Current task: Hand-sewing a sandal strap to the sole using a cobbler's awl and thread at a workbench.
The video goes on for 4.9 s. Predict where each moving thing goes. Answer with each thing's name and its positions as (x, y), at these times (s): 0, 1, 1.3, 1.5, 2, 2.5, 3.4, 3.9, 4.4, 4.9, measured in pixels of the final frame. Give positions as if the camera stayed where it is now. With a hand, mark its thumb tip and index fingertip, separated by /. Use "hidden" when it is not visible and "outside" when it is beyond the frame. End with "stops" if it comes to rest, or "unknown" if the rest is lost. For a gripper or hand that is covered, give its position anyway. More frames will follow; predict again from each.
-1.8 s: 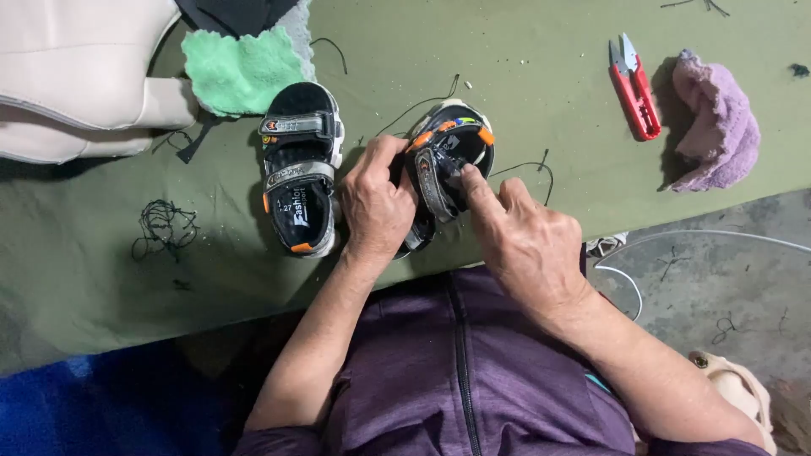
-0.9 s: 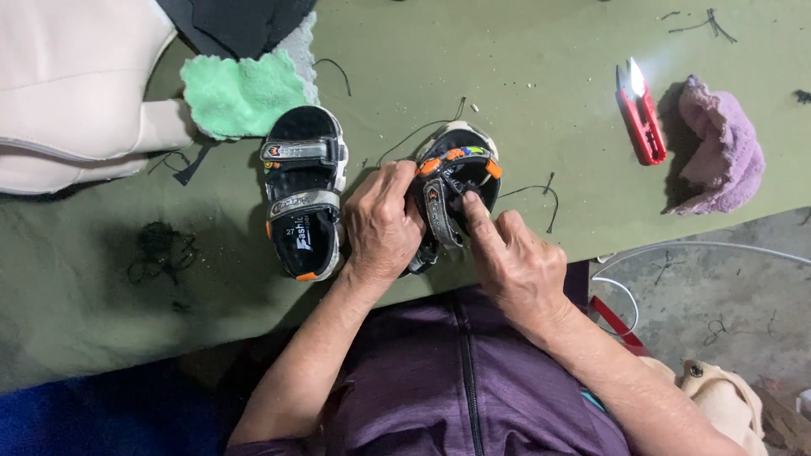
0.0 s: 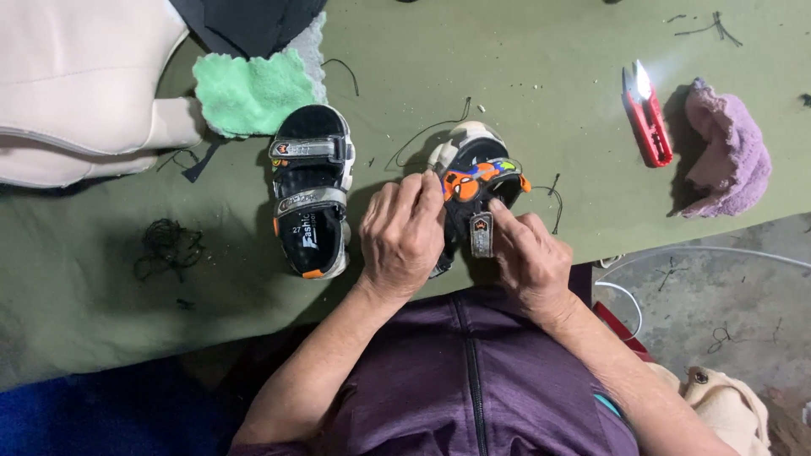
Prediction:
black child's sandal with orange trim: (468, 190) (456, 183) (454, 182) (453, 179) (451, 176) (449, 175) (455, 179) (478, 212) (499, 255) (500, 249)
wooden-handled awl: hidden (480, 191) (479, 189) (479, 187) (477, 183) (476, 179) (482, 205) (507, 249) (517, 294) (519, 287)
black sewing thread: (431, 125) (431, 125) (431, 125) (431, 125) (431, 125) (431, 125) (431, 125) (431, 125) (453, 142) (476, 159)
left hand: (428, 189)/(431, 175) (411, 180)/(419, 167) (414, 179)/(417, 166) (414, 174)/(418, 163) (411, 170)/(416, 161) (408, 171)/(415, 164) (423, 184)/(419, 172) (439, 207)/(440, 200) (454, 229)/(467, 242) (459, 239)/(459, 227)
right hand: (501, 234)/(494, 202) (480, 201)/(474, 183) (492, 215)/(473, 189) (490, 209)/(467, 184) (480, 205)/(460, 175) (480, 172)/(472, 184) (484, 218)/(490, 198) (545, 214)/(535, 230) (445, 170)/(412, 187) (524, 138)/(527, 134)

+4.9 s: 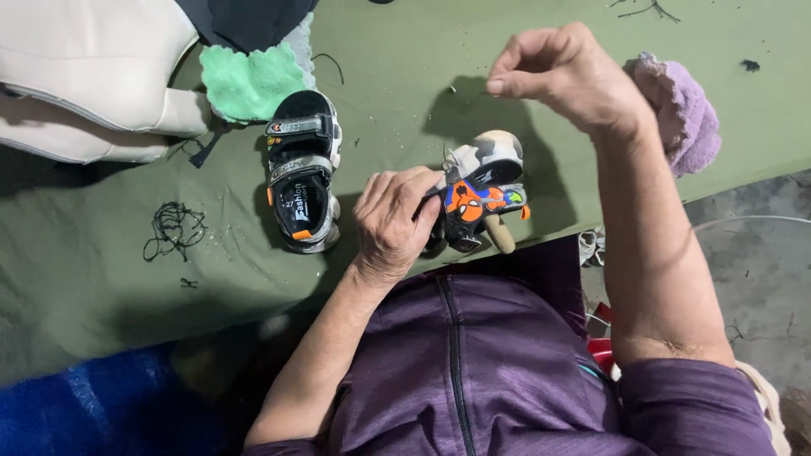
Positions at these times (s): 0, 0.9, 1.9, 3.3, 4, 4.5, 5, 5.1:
black child's sandal with orange trim: (475, 193) (474, 197) (470, 195) (482, 216) (450, 187) (448, 181) stops
wooden-handled awl: (495, 228) (497, 222) (489, 229) (504, 256) (484, 223) (474, 205) (471, 209) (469, 203)
black sewing thread: (459, 134) (448, 145) (447, 151) (451, 171) (419, 155) (415, 149) stops
left hand: (438, 187)/(436, 173) (436, 179)/(439, 150) (421, 189)/(440, 159) (439, 207)/(450, 180) (413, 191)/(419, 159) (409, 188)/(408, 150) (405, 188)/(408, 143) (404, 186)/(406, 141)
right hand: (491, 90)/(493, 86) (458, 148)/(465, 143) (439, 142)/(443, 140) (442, 189)/(429, 189) (487, 209)/(510, 179) (467, 216)/(486, 203) (465, 214)/(476, 214) (461, 213)/(483, 213)

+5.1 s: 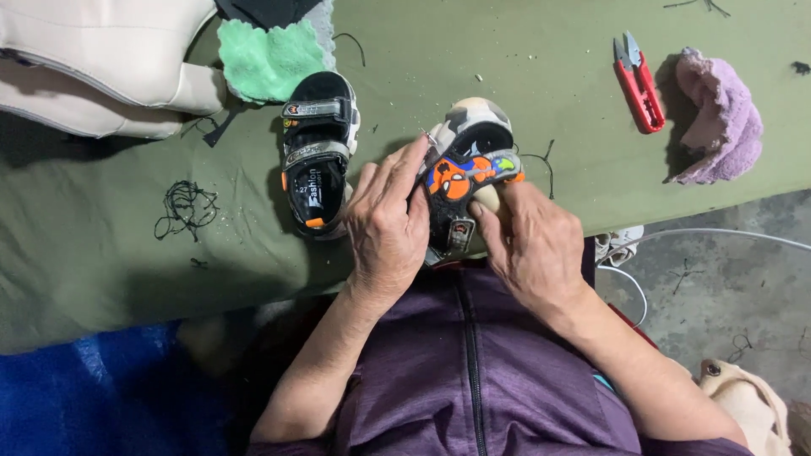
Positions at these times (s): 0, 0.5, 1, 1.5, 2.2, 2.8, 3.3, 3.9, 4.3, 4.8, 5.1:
black child's sandal with orange trim: (461, 175) (467, 162) (482, 164) (477, 145) (476, 137) (485, 134) (491, 138) (482, 133) (481, 133) (478, 135) (475, 127)
wooden-handled awl: (487, 199) (494, 196) (493, 199) (488, 175) (491, 172) (500, 172) (503, 176) (493, 176) (490, 169) (488, 173) (491, 163)
black sewing thread: (428, 137) (440, 127) (455, 119) (443, 110) (447, 98) hidden hidden hidden hidden hidden hidden
left hand: (420, 178)/(426, 132) (425, 167)/(435, 116) (434, 155)/(451, 111) (412, 153)/(437, 104) (428, 127)/(442, 83) (428, 127)/(446, 81) (433, 130)/(455, 75) (456, 131)/(449, 80) (461, 130)/(449, 83) stops
right hand: (477, 208)/(500, 210) (489, 201)/(487, 187) (499, 199)/(499, 227) (484, 190)/(507, 194) (487, 177)/(488, 223) (488, 180)/(500, 188) (493, 186)/(503, 193) (511, 176)/(482, 205) (484, 179)/(494, 161) (488, 175)/(474, 196) (480, 169)/(498, 167)

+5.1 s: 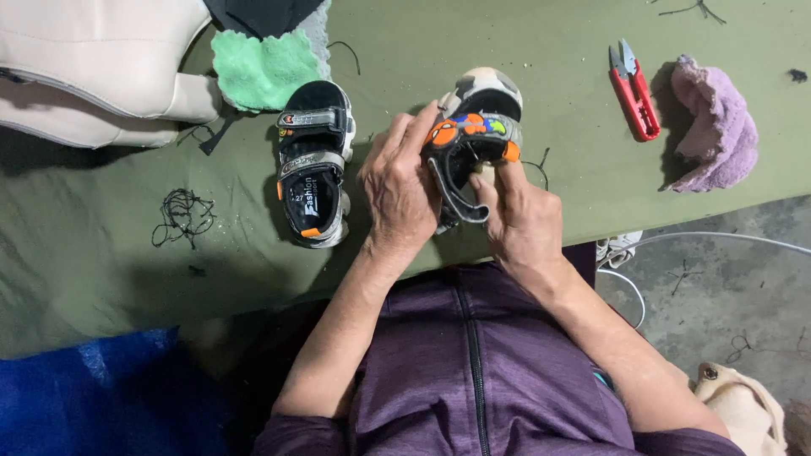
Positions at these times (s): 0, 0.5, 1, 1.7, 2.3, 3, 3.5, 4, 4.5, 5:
black child's sandal with orange trim: (468, 141) (463, 143) (462, 146) (463, 151) (452, 151) (461, 145) (453, 144) (463, 150) stops
wooden-handled awl: (485, 175) (480, 156) (486, 159) (490, 168) (500, 181) (511, 183) (580, 185) (564, 117) stops
black sewing thread: hidden hidden hidden hidden hidden (446, 78) (420, 75) (425, 79) (433, 87) (429, 85)
left hand: (454, 147)/(437, 101) (447, 129)/(440, 113) (444, 124)/(429, 128) (444, 132)/(434, 130) (436, 109)/(417, 123) (434, 105)/(430, 122) (422, 111)/(415, 129) (435, 135)/(418, 149) (432, 137)/(437, 145) (429, 130)/(431, 137)
right hand: (474, 181)/(492, 178) (480, 150)/(483, 180) (483, 173)/(497, 180) (490, 183)/(505, 194) (500, 183)/(498, 213) (512, 193)/(515, 183) (584, 187)/(576, 178) (562, 117)/(584, 88) (497, 140)/(489, 147) (479, 139)/(480, 151)

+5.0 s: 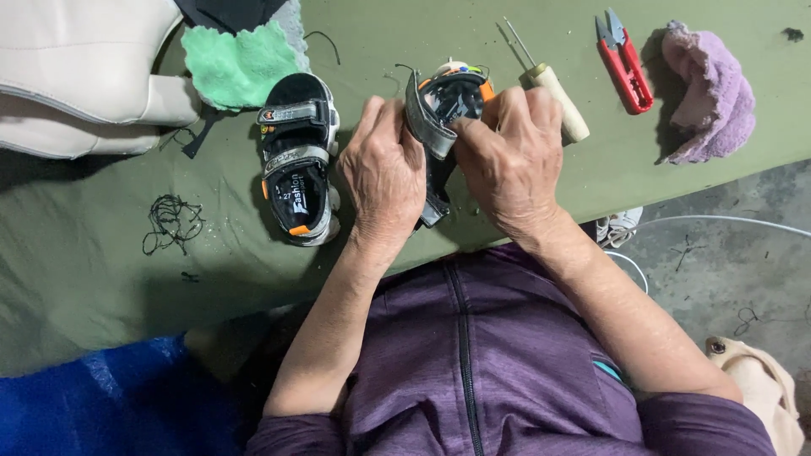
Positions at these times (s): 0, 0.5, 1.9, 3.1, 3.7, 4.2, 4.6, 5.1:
black child's sandal with orange trim: (444, 134) (445, 137) (439, 146) (431, 154) (431, 155) (445, 158) (442, 158) (439, 157)
black sewing thread: (405, 67) (406, 68) (404, 77) (398, 82) (398, 84) (409, 83) (403, 90) (401, 92)
left hand: (409, 114)/(412, 122) (411, 116)/(412, 127) (411, 121)/(410, 128) (406, 124)/(401, 131) (399, 117)/(402, 135) (420, 121)/(411, 142) stops
right hand: (463, 121)/(464, 134) (466, 138)/(467, 149) (449, 113)/(451, 121) (454, 114)/(456, 112) (463, 120)/(469, 124) (461, 118)/(477, 122) (487, 105)/(485, 137) (460, 137)/(470, 128)

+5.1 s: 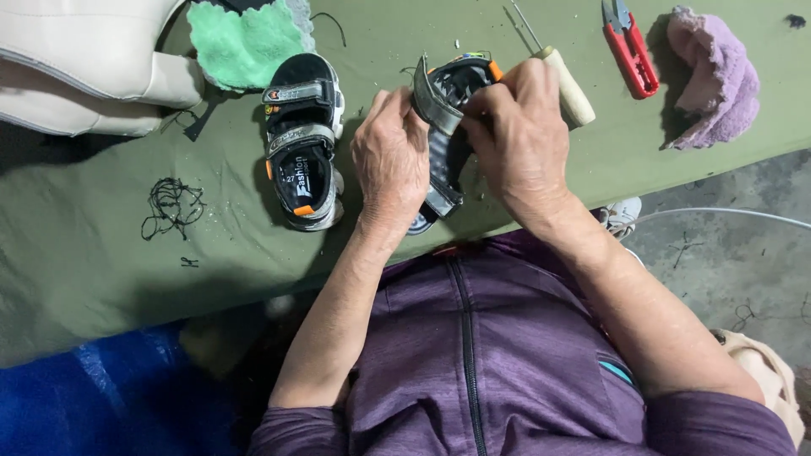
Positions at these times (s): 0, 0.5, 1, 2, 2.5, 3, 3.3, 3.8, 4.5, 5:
left hand: (420, 96)/(417, 115) (424, 98)/(417, 118) (422, 98)/(414, 118) (413, 91)/(401, 122) (414, 80)/(428, 88) (445, 100)/(433, 105) (442, 100)/(435, 104) (444, 98)/(440, 107) (430, 95)/(433, 92) (440, 86)/(439, 89)
right hand: (468, 117)/(479, 106) (469, 100)/(465, 104) (461, 110)/(462, 100) (492, 121)/(483, 117) (469, 107)/(460, 92) (474, 113)/(456, 104) (477, 111)/(456, 107) (484, 109)/(475, 98) (472, 104)/(473, 104) (475, 107)/(455, 89)

